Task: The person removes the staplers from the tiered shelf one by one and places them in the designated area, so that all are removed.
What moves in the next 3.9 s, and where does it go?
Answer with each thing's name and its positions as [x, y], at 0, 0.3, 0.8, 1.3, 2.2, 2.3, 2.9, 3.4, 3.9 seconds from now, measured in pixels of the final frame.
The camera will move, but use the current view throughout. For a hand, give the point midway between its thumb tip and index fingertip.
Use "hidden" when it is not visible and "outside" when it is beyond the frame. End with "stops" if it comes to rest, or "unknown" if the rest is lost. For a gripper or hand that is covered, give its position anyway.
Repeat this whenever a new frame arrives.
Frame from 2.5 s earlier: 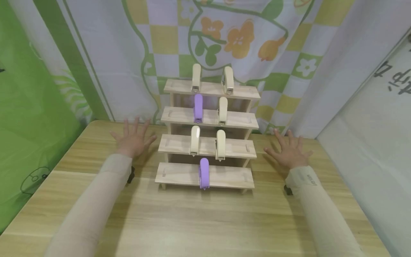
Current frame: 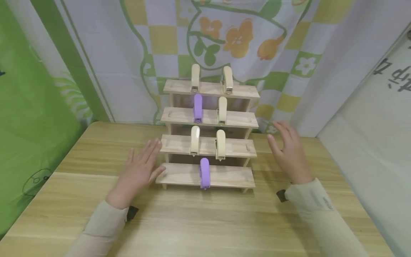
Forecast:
cream stapler: [227, 79] [227, 79] [227, 79] [227, 79] [228, 79] [227, 79] [237, 85] [263, 99] [281, 116]
right hand: [272, 129] [265, 116] [246, 95] [236, 86] [232, 85] [233, 85] [246, 90] [272, 106] [289, 123]

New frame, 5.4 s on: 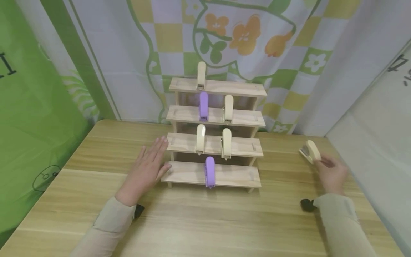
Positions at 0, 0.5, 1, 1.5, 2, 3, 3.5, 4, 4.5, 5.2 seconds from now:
right hand: [318, 157] [320, 159] [318, 161] [319, 160] [317, 148] [271, 111] [243, 94] [222, 85] [209, 83] [202, 84]

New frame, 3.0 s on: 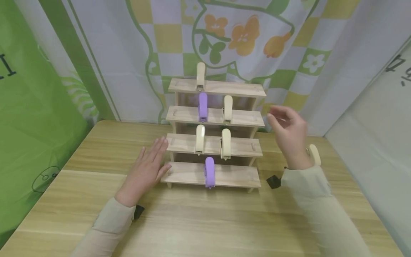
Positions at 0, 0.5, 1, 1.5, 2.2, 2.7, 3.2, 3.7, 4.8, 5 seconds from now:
cream stapler: [200, 76] [200, 76] [200, 76] [200, 76] [201, 74] [200, 74] [200, 76] [208, 76] [255, 103] [267, 112]
right hand: [270, 111] [242, 95] [222, 86] [209, 83] [202, 85] [205, 86] [207, 87] [217, 84] [263, 113] [274, 122]

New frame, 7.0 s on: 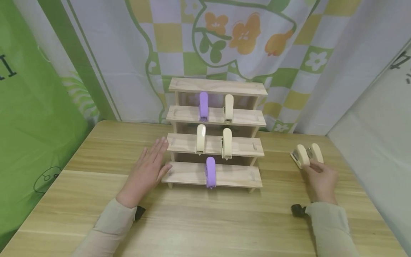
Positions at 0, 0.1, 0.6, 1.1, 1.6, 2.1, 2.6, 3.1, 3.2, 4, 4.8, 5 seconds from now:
right hand: [306, 162] [306, 162] [302, 162] [300, 162] [304, 155] [289, 139] [263, 130] [244, 122] [241, 120] [231, 114] stops

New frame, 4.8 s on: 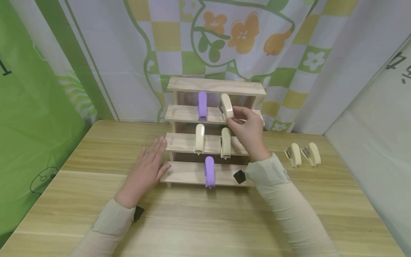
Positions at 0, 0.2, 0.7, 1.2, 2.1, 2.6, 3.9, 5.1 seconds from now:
cream stapler: [226, 107] [226, 107] [231, 111] [246, 116] [282, 133] [304, 146] [327, 172] [325, 175]
right hand: [232, 114] [232, 115] [238, 117] [254, 123] [290, 140] [310, 153] [332, 176] [330, 181]

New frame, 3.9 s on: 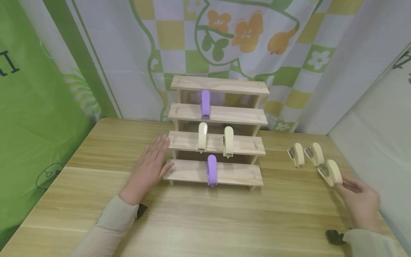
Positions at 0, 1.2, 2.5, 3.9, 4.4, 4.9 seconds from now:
right hand: [335, 177] [334, 182] [279, 139] [211, 114] [208, 111] [208, 110]

